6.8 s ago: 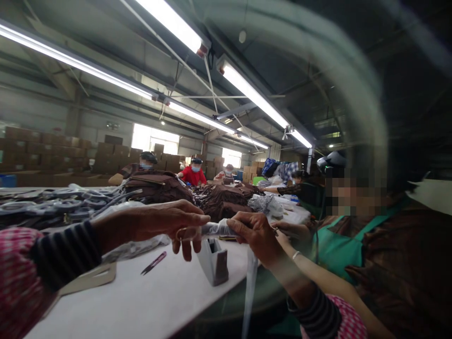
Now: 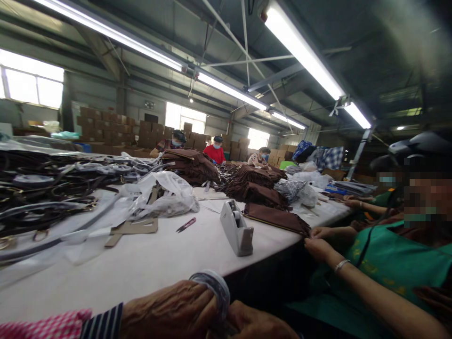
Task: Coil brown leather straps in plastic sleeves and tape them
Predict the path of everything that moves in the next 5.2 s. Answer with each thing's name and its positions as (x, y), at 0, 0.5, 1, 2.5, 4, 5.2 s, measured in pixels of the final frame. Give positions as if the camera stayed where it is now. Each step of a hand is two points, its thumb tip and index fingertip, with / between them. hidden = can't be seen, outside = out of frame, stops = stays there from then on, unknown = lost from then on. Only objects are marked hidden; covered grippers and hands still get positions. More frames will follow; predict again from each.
leather strap in a translucent plastic sleeve: (212, 292) (202, 283) (186, 231) (193, 240) (187, 248) (185, 245)
left hand: outside/(221, 327) (195, 280)/(182, 292) (187, 210)/(194, 222) (193, 256)/(200, 254) (181, 259)/(187, 258) (180, 256)/(184, 261)
right hand: (241, 289)/(234, 278) (230, 272)/(218, 261) (199, 255)/(189, 273) (196, 256)/(200, 234) (191, 258)/(189, 258) (195, 254)/(187, 251)

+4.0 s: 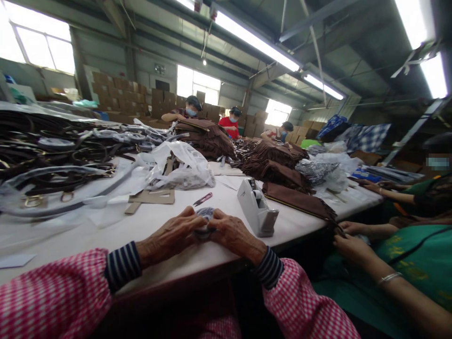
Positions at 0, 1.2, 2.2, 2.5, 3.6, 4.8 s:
leather strap in a translucent plastic sleeve: (205, 223) (203, 220) (200, 218) (195, 207) (212, 207) (214, 215)
small white paper strip: hidden hidden hidden (226, 179) (241, 215) (227, 233)
left hand: (200, 234)/(206, 233) (199, 231)/(203, 236) (204, 234)/(199, 232) (198, 216)/(192, 217) (209, 193)/(215, 193) (213, 200)/(219, 205)
right hand: (209, 233)/(207, 233) (213, 229)/(205, 225) (222, 186)/(224, 182) (221, 186)/(224, 183) (248, 225)/(244, 225) (234, 238)/(225, 229)

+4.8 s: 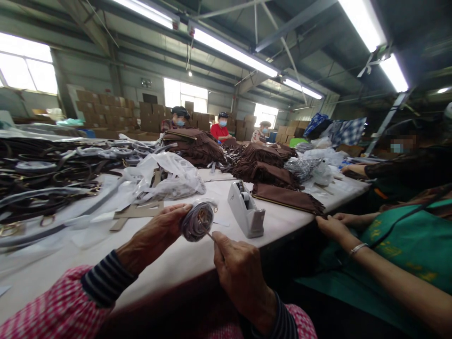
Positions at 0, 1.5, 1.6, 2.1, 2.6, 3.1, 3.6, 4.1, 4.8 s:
leather strap in a translucent plastic sleeve: (198, 221) (197, 230) (195, 230) (199, 233) (199, 230) (194, 235) (189, 235) (193, 238) (195, 229)
small white paper strip: (212, 237) (210, 255) (208, 255) (208, 249) hidden hidden hidden hidden hidden
left hand: (195, 207)/(202, 211) (206, 221)/(197, 234) (206, 219)/(198, 232) (206, 244)/(202, 248) unknown
right hand: (219, 242)/(210, 234) (213, 240)/(212, 233) (216, 246)/(211, 230) (208, 255)/(202, 257) (207, 251)/(202, 252) (203, 241)/(199, 237) (196, 242)/(198, 241) (199, 240)/(199, 242) (203, 241)/(200, 244)

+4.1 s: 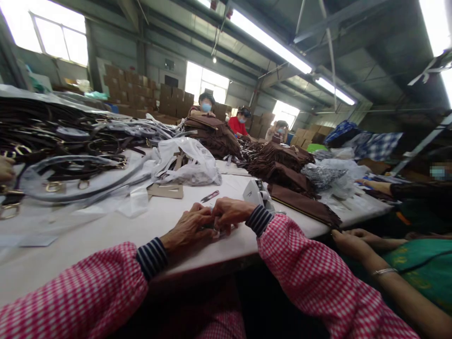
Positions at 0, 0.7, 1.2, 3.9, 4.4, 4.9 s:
leather strap in a translucent plastic sleeve: (213, 226) (214, 218) (212, 217) (239, 226) (232, 229) (223, 225)
small white paper strip: hidden hidden (210, 220) (235, 229) (229, 232) (230, 228)
piece of clear adhesive tape: hidden hidden hidden (284, 224) (264, 238) (233, 233)
left hand: (222, 233)/(224, 228) (219, 238)/(214, 235) (216, 219)/(214, 223) (218, 242)/(240, 234) (217, 249)/(232, 241) (220, 253)/(229, 242)
right hand: (218, 230)/(218, 232) (221, 231)/(218, 233) (217, 225)/(213, 213) (283, 220)/(287, 229) (265, 239)/(265, 247) (235, 232)/(237, 247)

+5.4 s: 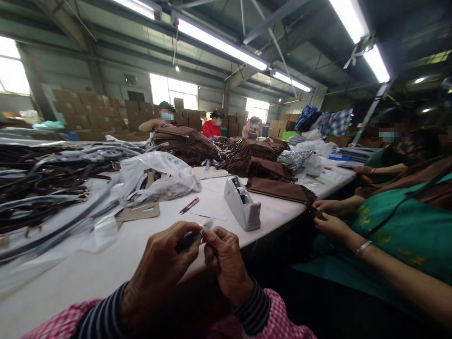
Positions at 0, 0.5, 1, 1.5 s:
leather strap in a translucent plastic sleeve: (196, 236) (193, 234) (199, 232) (185, 246)
left hand: (197, 236)/(202, 234) (200, 232)/(196, 228) (200, 229)/(193, 223) (196, 224)/(193, 224)
right hand: (203, 228)/(206, 243) (204, 228)/(212, 247) (197, 237)/(211, 245) (198, 234)/(191, 227)

